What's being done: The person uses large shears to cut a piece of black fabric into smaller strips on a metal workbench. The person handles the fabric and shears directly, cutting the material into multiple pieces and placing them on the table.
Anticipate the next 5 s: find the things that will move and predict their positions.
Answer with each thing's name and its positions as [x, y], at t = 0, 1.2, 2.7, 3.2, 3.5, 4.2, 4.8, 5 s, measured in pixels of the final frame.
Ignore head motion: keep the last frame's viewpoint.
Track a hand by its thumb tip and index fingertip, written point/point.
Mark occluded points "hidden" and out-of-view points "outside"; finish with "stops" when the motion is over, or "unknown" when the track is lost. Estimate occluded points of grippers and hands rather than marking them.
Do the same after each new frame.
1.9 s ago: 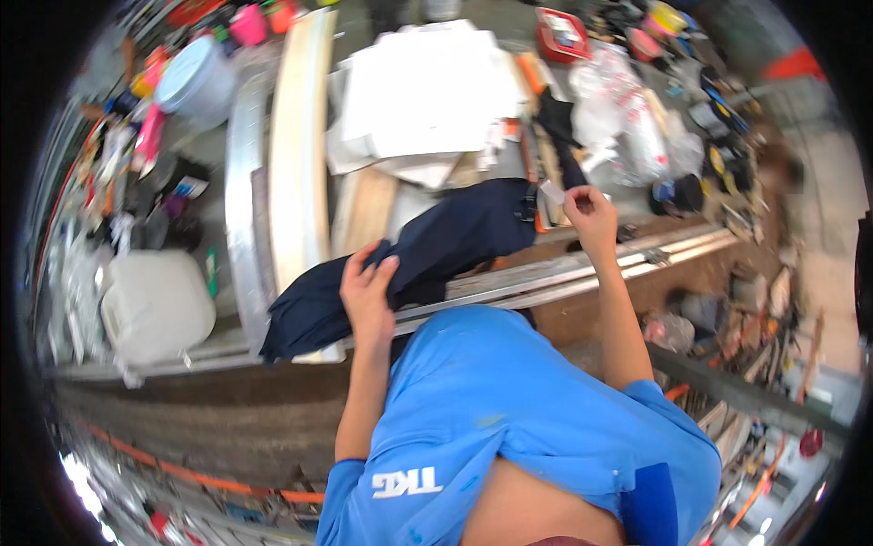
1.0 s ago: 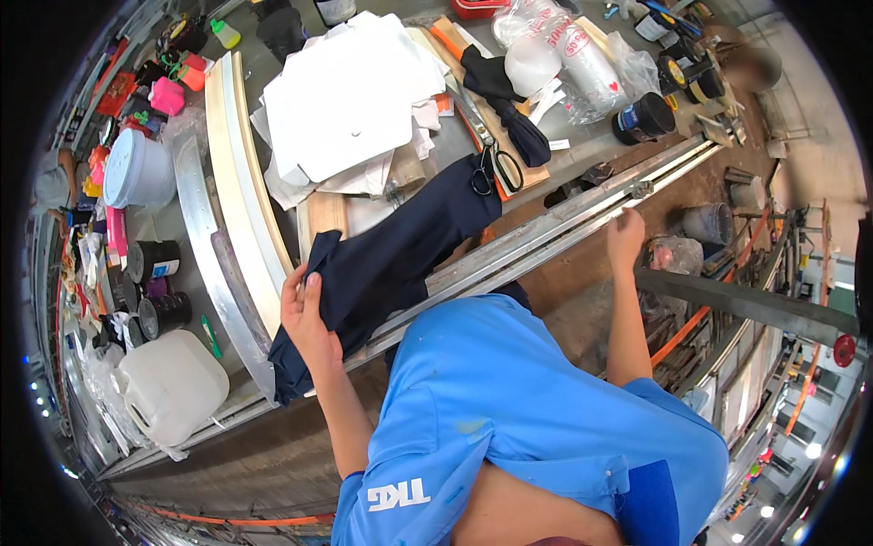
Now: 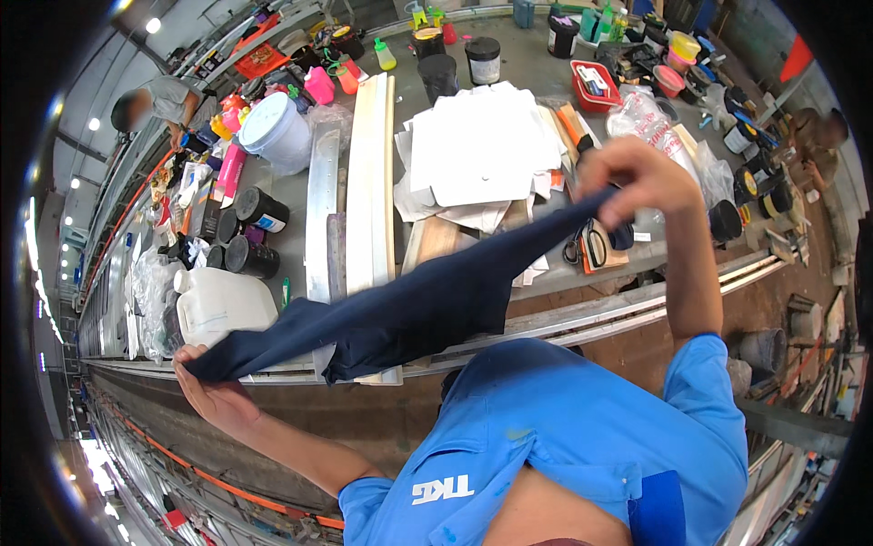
dark navy-black fabric: [416, 298] [457, 295] [442, 323] [394, 304] [398, 281] [455, 154] [476, 190] [470, 201]
large black-handled shears: [584, 232] hidden [577, 212] [582, 228] [550, 252] [469, 265] [483, 241] [482, 246]
left hand: [183, 366]/[177, 347] [297, 275]/[299, 288] [451, 298]/[431, 298] [389, 273]/[374, 269] [404, 208]/[396, 218] [454, 126]/[445, 133] [475, 172]/[460, 185] [472, 178]/[451, 193]
right hand: [602, 228]/[604, 203] [606, 170]/[611, 173] [572, 245]/[588, 231] [584, 248]/[586, 234] [552, 303]/[528, 267] [470, 329]/[437, 295] [463, 284]/[458, 281] [466, 290]/[458, 280]

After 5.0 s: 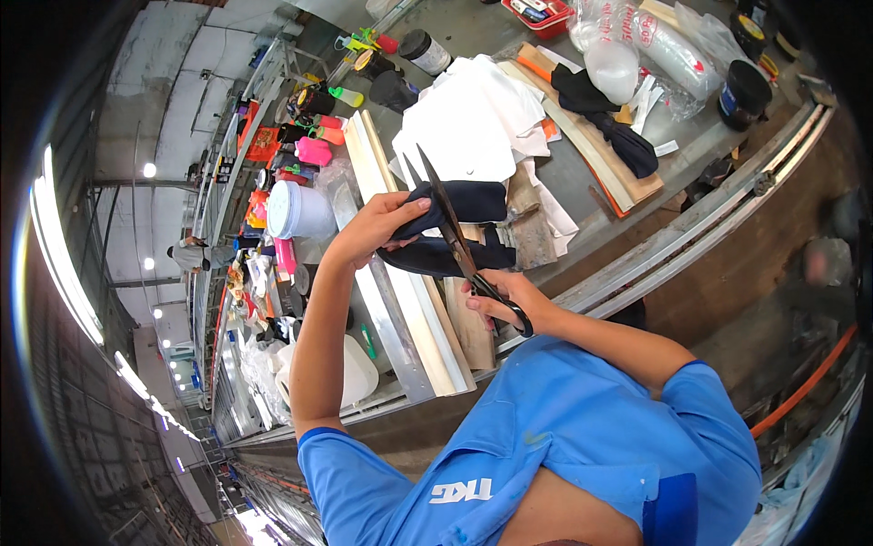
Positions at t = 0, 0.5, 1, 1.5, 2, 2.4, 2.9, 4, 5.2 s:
dark navy-black fabric: [436, 221] [440, 228] [446, 256] [475, 229] [382, 238] [411, 205] [423, 234] [462, 229] [374, 232]
large black-handled shears: [464, 259] [473, 256] [498, 218] [559, 110] [493, 262] [450, 276] [478, 290] [482, 246] [528, 235]
left hand: [426, 201]/[417, 223] [439, 219]/[427, 235] [444, 220]/[432, 189] [446, 298]/[462, 279] [359, 204]/[366, 209] [401, 231]/[387, 240] [422, 187]/[415, 181] [472, 230]/[466, 219] [377, 207]/[382, 202]
right hand: [470, 303]/[468, 292] [476, 300]/[481, 293] [476, 274]/[483, 240] [513, 177]/[528, 136] [507, 339]/[493, 291] [466, 340]/[451, 304] [494, 316]/[466, 289] [483, 286]/[484, 282] [537, 299]/[520, 255]

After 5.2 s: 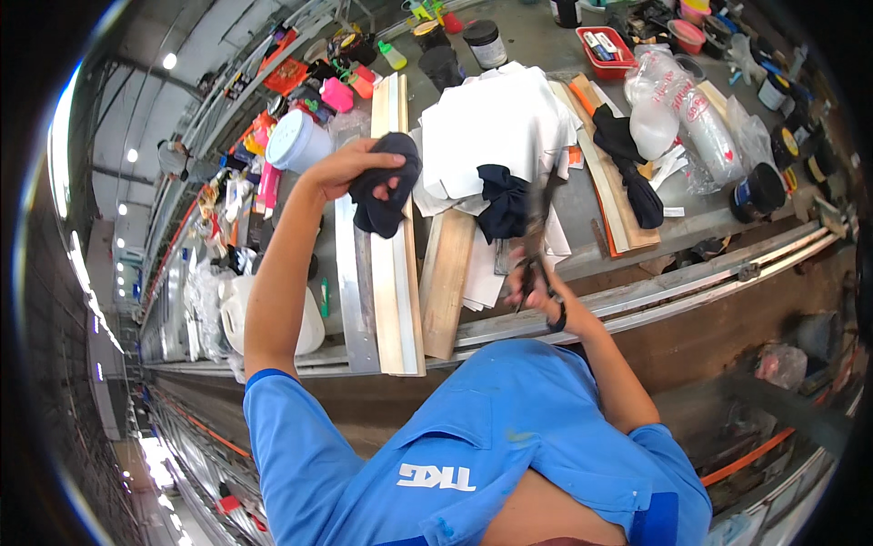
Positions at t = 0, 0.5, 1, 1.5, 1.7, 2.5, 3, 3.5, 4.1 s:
dark navy-black fabric: [387, 184] [463, 181] [470, 180] [448, 193] [453, 192] [450, 207] [404, 223] [376, 248] [384, 291]
large black-handled shears: [535, 239] [488, 227] [490, 219] [470, 227] [479, 229] [485, 232] [591, 242] [566, 223] [631, 185]
left hand: [402, 161]/[405, 159] [458, 181]/[444, 196] [478, 163]/[479, 179] [451, 197]/[459, 187] [462, 194]/[468, 191] [465, 208]/[465, 206] [401, 222]/[401, 210] [351, 210]/[355, 206] [363, 280]/[358, 265]
right hand: [527, 299]/[518, 256] [477, 300]/[462, 251] [499, 288]/[466, 240] [467, 287]/[455, 268] [468, 286]/[468, 275] [475, 277]/[480, 277] [562, 286]/[574, 269] [547, 268]/[565, 250] [642, 216]/[649, 188]

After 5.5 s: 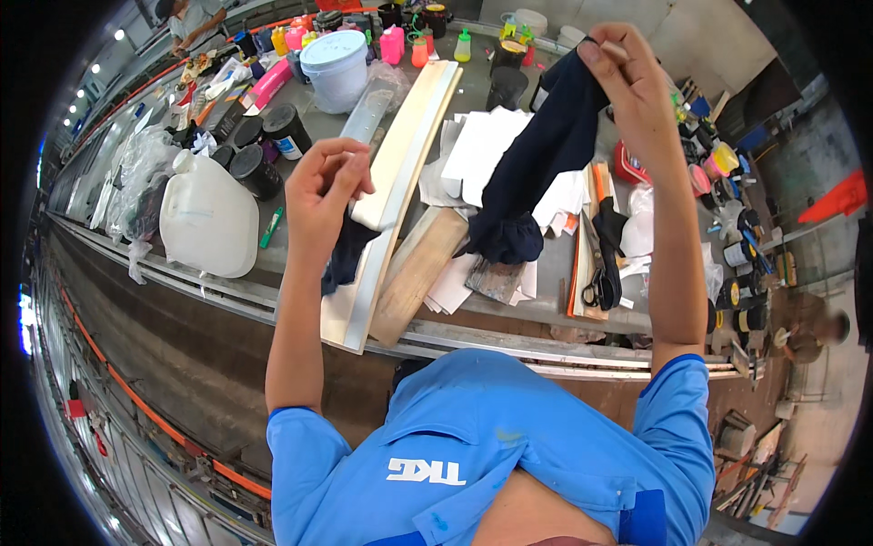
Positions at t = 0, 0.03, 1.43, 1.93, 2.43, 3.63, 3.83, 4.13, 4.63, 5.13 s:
dark navy-black fabric: [346, 253] [346, 253] [347, 247] [320, 203] [494, 209] [403, 190] [425, 153] [485, 115] [458, 192] [478, 188]
large black-handled shears: [595, 266] [595, 266] [595, 266] [595, 266] hidden [574, 277] [513, 239] [459, 229] [472, 225] [463, 224]
dark navy-black fabric strip: [543, 147] [548, 140] [458, 251] [442, 213] [511, 192] hidden hidden hidden hidden hidden
left hand: [359, 157]/[364, 150] [356, 143]/[361, 139] [331, 212]/[327, 187] [269, 164]/[250, 139] [480, 217]/[490, 225] [433, 143]/[416, 160] [456, 101]/[441, 114] [501, 89]/[486, 98] [494, 163]/[476, 174] [505, 163]/[488, 178]
right hand: [582, 62]/[582, 52] [592, 46]/[590, 33] [421, 245]/[403, 161] [416, 132]/[379, 58] [551, 141]/[539, 91] [574, 296]/[567, 282] [537, 319]/[504, 268] [474, 306]/[440, 259] [473, 264]/[459, 270] [459, 286]/[453, 272]

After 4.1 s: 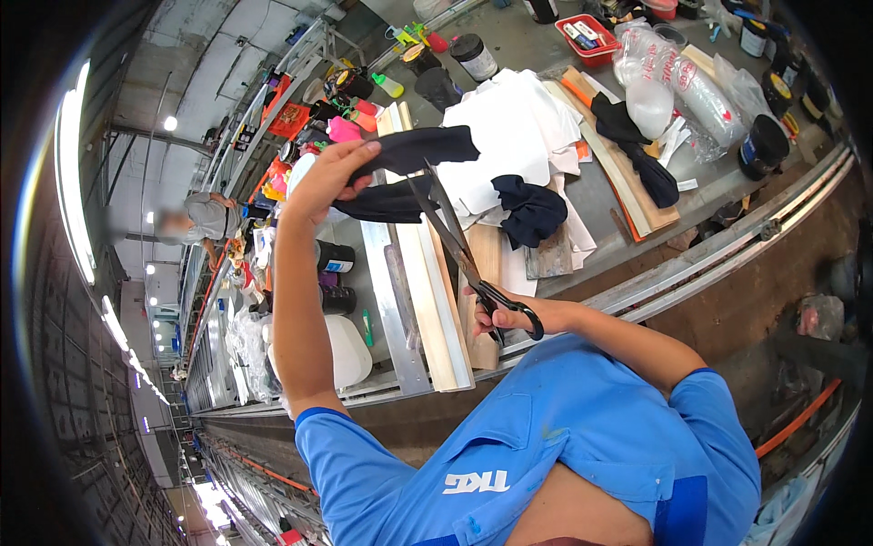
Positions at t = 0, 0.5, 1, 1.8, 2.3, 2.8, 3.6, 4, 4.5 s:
dark navy-black fabric: [398, 167] [438, 233] [434, 228] [497, 269] [461, 283] [474, 298] [486, 268] [504, 264] [510, 294]
large black-handled shears: [464, 257] [470, 246] [462, 252] [517, 302] [506, 315] [515, 321] [537, 265] [545, 261] [562, 286]
left hand: [380, 145]/[385, 156] [434, 196]/[434, 211] [424, 201]/[428, 219] [502, 265]/[490, 253] [492, 344]/[491, 337] [505, 376]/[496, 366] [532, 347]/[543, 339] [539, 332]/[546, 304] [531, 362]/[536, 323]
right hand: [493, 322]/[466, 290] [477, 286]/[479, 292] [475, 311]/[474, 298] [516, 325]/[503, 318] [514, 340]/[524, 340] [521, 370]/[521, 369] [570, 306]/[567, 305] [558, 309]/[554, 306] [579, 326]/[589, 328]

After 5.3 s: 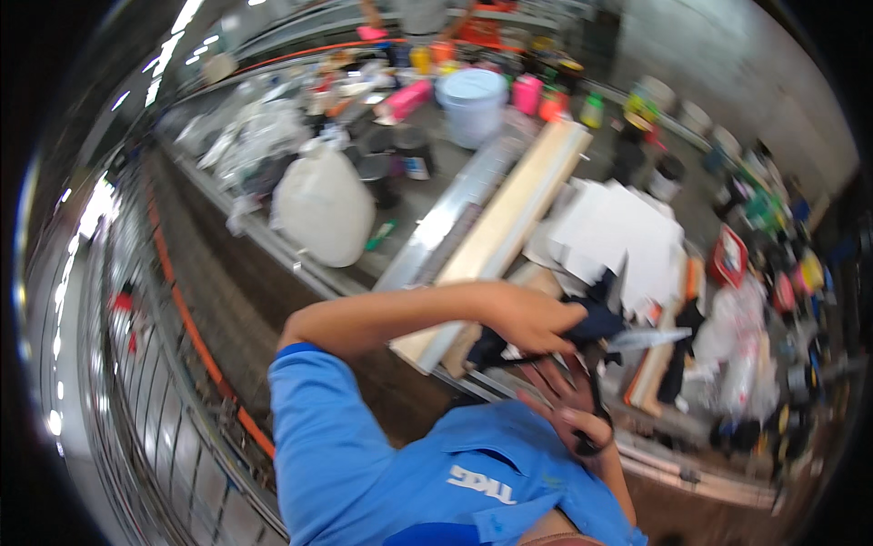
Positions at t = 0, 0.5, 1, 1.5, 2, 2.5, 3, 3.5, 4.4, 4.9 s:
dark navy-black fabric: [587, 324] [594, 261] [614, 254] [617, 182] [662, 161] [659, 221] [608, 207] [587, 256] [529, 235] [610, 266]
large black-handled shears: [584, 362] [581, 324] [584, 313] [611, 314] [549, 311] [620, 275] [590, 278] [575, 296] [628, 425] [614, 507]
left hand: [569, 353]/[564, 330] [622, 267]/[604, 251] [632, 248]/[617, 237] [615, 185]/[620, 157] [663, 134]/[671, 116] [634, 193]/[656, 167] [600, 170]/[595, 161] [605, 255]/[610, 247] [545, 230]/[533, 227] [619, 275]/[620, 261]
right hand: [565, 419]/[565, 345] [542, 396]/[558, 326] [549, 359]/[555, 316] [562, 351]/[590, 312] [526, 398]/[515, 318] [589, 320]/[588, 261] [563, 315]/[560, 283] [573, 340]/[551, 295] [601, 448]/[616, 432] [603, 513]/[594, 515]

